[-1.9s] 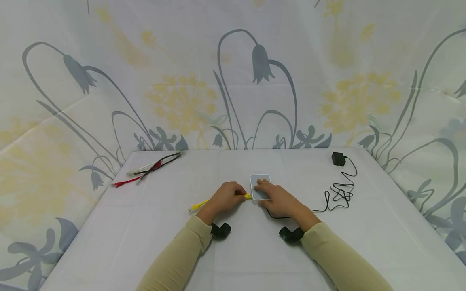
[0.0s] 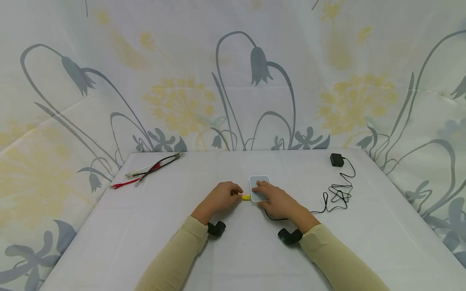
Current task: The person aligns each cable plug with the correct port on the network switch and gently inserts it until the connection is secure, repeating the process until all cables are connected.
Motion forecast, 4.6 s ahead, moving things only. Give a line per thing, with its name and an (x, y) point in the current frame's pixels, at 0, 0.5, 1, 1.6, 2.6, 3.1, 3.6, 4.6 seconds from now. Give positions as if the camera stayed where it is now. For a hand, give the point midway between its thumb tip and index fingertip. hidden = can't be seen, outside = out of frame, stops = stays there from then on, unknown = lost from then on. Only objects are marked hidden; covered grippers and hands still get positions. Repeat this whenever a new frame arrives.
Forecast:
yellow ethernet cable: (245, 197) (220, 204) stops
left hand: (244, 194) (239, 189) (229, 182) (212, 173) (184, 169) (169, 169) (156, 171) (151, 181)

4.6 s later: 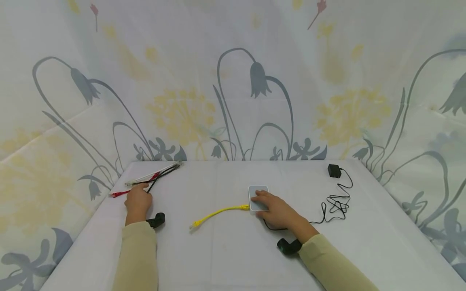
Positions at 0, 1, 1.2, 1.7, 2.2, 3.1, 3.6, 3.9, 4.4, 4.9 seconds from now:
black ethernet cable: (158, 177) (165, 169) (169, 170) (180, 175) (190, 182) (188, 173) (189, 178) (188, 177) (188, 182) (189, 188)
left hand: (150, 189) (158, 181) (161, 180) (178, 187) (184, 188) (197, 189) (206, 189) (211, 189) (218, 191) (221, 193)

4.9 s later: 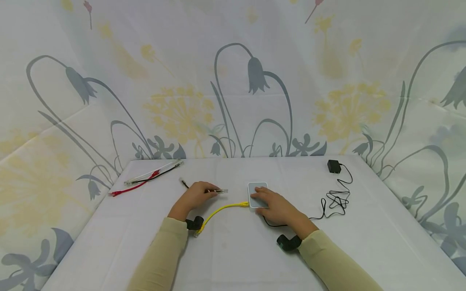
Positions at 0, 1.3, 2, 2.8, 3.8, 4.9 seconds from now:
black ethernet cable: (187, 187) (199, 194) (203, 197) stops
left hand: (221, 191) (233, 198) (238, 200) stops

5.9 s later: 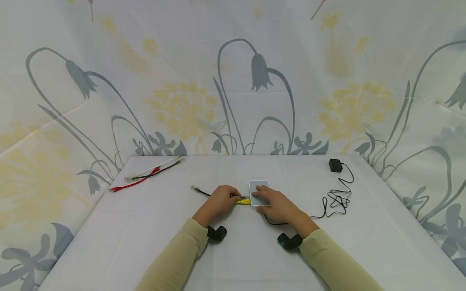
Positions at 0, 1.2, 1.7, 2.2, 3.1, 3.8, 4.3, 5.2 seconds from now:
black ethernet cable: (208, 195) (210, 195) (209, 195) (208, 194) (220, 198) stops
left hand: (243, 197) (244, 196) (244, 197) (242, 197) (233, 194) (219, 184) (208, 178) (187, 170)

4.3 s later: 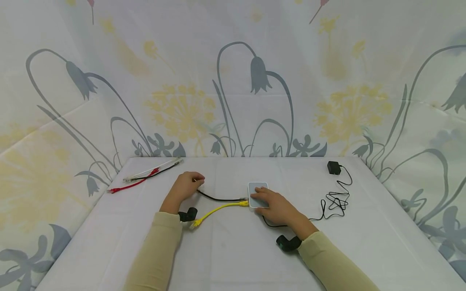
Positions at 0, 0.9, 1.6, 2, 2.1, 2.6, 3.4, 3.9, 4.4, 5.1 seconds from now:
black ethernet cable: (155, 174) (155, 174) (155, 174) (149, 176) (149, 176) (145, 182) (156, 181) (166, 179) (173, 184) (182, 183)
left hand: (207, 180) (186, 171) (178, 171) (176, 173) (175, 173) (175, 174) (186, 174) (197, 174) (205, 177) (212, 181)

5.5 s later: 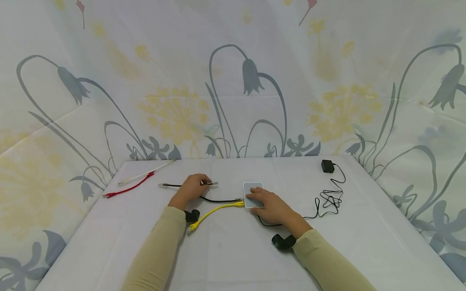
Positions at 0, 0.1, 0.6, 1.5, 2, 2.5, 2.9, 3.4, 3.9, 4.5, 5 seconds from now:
black ethernet cable: (180, 186) (182, 186) (187, 188) (192, 192) (194, 193) (196, 193) (198, 195) (199, 195) (200, 195) stops
left hand: (213, 184) (214, 185) (221, 188) (229, 195) (231, 195) (233, 196) (236, 196) stops

